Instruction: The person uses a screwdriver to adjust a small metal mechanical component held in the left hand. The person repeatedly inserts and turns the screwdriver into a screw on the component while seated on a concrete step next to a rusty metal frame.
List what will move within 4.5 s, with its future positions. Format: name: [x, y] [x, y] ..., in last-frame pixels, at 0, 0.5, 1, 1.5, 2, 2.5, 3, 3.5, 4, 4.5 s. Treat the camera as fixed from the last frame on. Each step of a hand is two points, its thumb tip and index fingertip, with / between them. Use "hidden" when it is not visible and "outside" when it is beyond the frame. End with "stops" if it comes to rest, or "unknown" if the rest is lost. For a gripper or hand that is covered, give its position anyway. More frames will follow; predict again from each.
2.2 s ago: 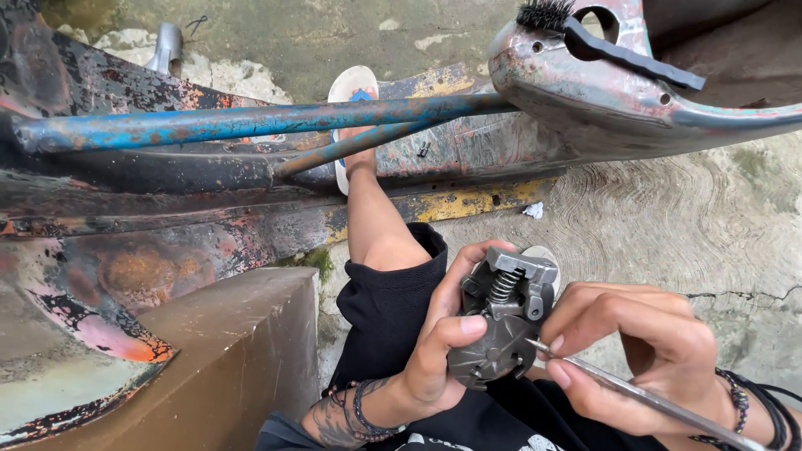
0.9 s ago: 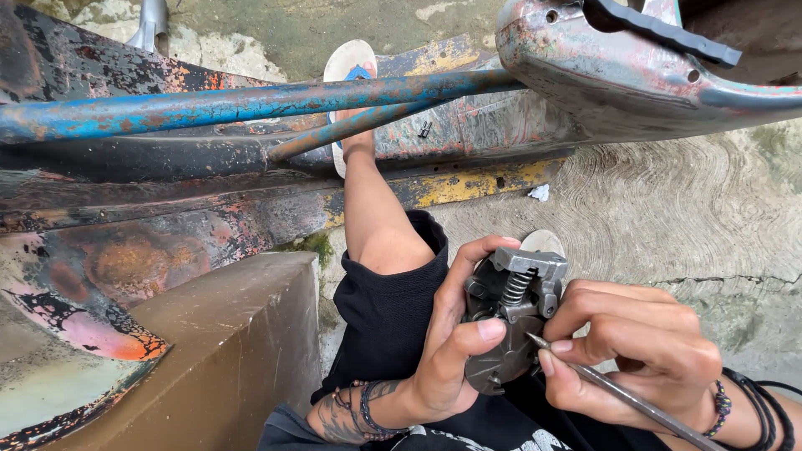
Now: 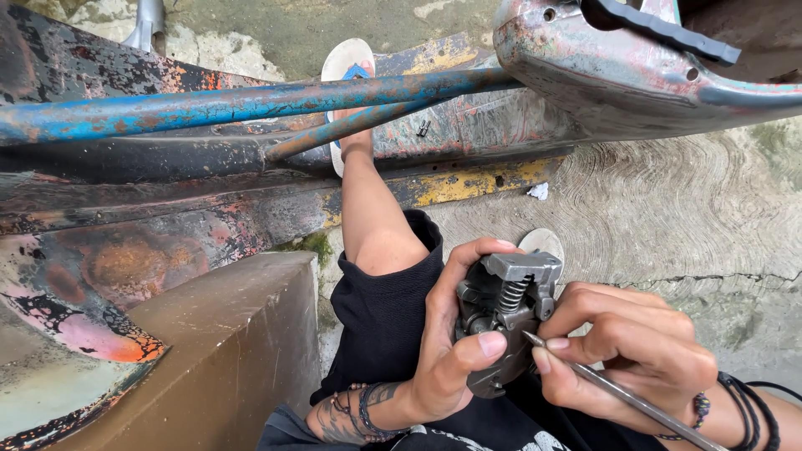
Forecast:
thin metal screwdriver: [619, 392] [611, 390] [609, 392] [601, 395] [603, 398] [609, 396] [607, 394] [609, 391] [711, 357] [732, 352]
left hand: [495, 337]/[508, 252] [498, 339]/[505, 253] [500, 339]/[508, 255] [493, 341]/[504, 255] [491, 334]/[502, 252] [487, 335]/[502, 254] [490, 343]/[501, 256] [496, 345]/[500, 257] [486, 312]/[525, 242] [485, 308]/[530, 241]
right hand: [532, 351]/[583, 362] [529, 346]/[582, 359] [531, 350]/[584, 364] [527, 357]/[583, 374] [527, 356]/[580, 377] [525, 356]/[576, 371] [526, 357]/[577, 368] [532, 354]/[579, 364] [672, 330]/[661, 313] [734, 324]/[642, 338]

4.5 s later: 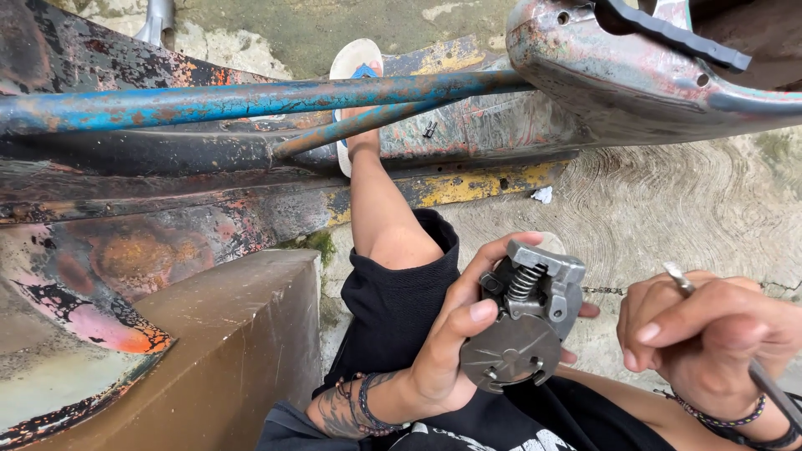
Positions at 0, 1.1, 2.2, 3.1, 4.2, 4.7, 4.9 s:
grey metal mechanical component with spring: [523, 316] [528, 329] [527, 321] [521, 314] [554, 359] [546, 305] [518, 328]
thin metal screwdriver: [742, 355] [691, 367] [692, 361] [693, 352] [732, 356] [728, 414] outside
left hand: [496, 307]/[539, 242] [508, 327]/[547, 260] [507, 312]/[541, 253] [496, 297]/[532, 241] [489, 287]/[577, 267] [486, 334]/[516, 207] [471, 315]/[520, 236]
right hand: [745, 326]/[651, 340] [605, 356]/[602, 330] [630, 311]/[583, 321] [614, 309]/[593, 293] [605, 379]/[596, 301] [585, 412]/[629, 319] outside/[641, 319]

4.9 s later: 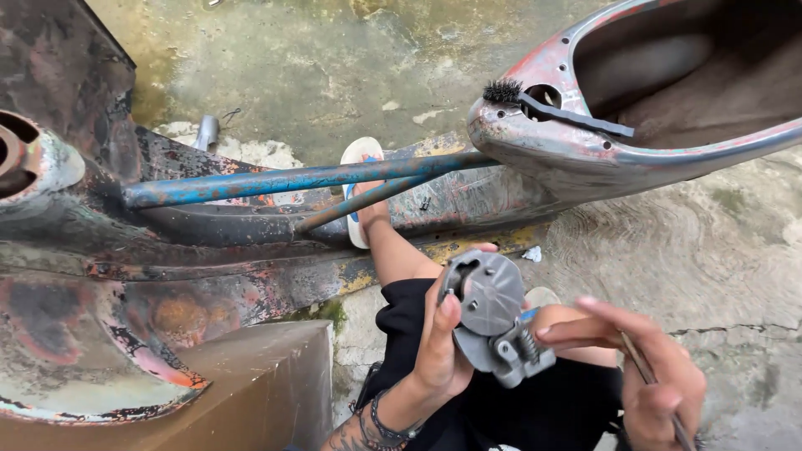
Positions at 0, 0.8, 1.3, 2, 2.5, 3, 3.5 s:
grey metal mechanical component with spring: [494, 316] [535, 331] [529, 317] [529, 310] stops
thin metal screwdriver: [654, 388] [592, 403] [575, 387] [580, 396] [583, 392] stops
left hand: [453, 299]/[490, 253] [534, 297]/[565, 289] [533, 294]/[557, 285] [535, 293]/[562, 289] [534, 290]/[561, 286] stops
right hand: [665, 398]/[585, 301] [556, 378]/[576, 375] [541, 361]/[575, 384] [544, 374]/[584, 390] [546, 374]/[580, 384] [556, 376]/[574, 371] [548, 373]/[571, 379]

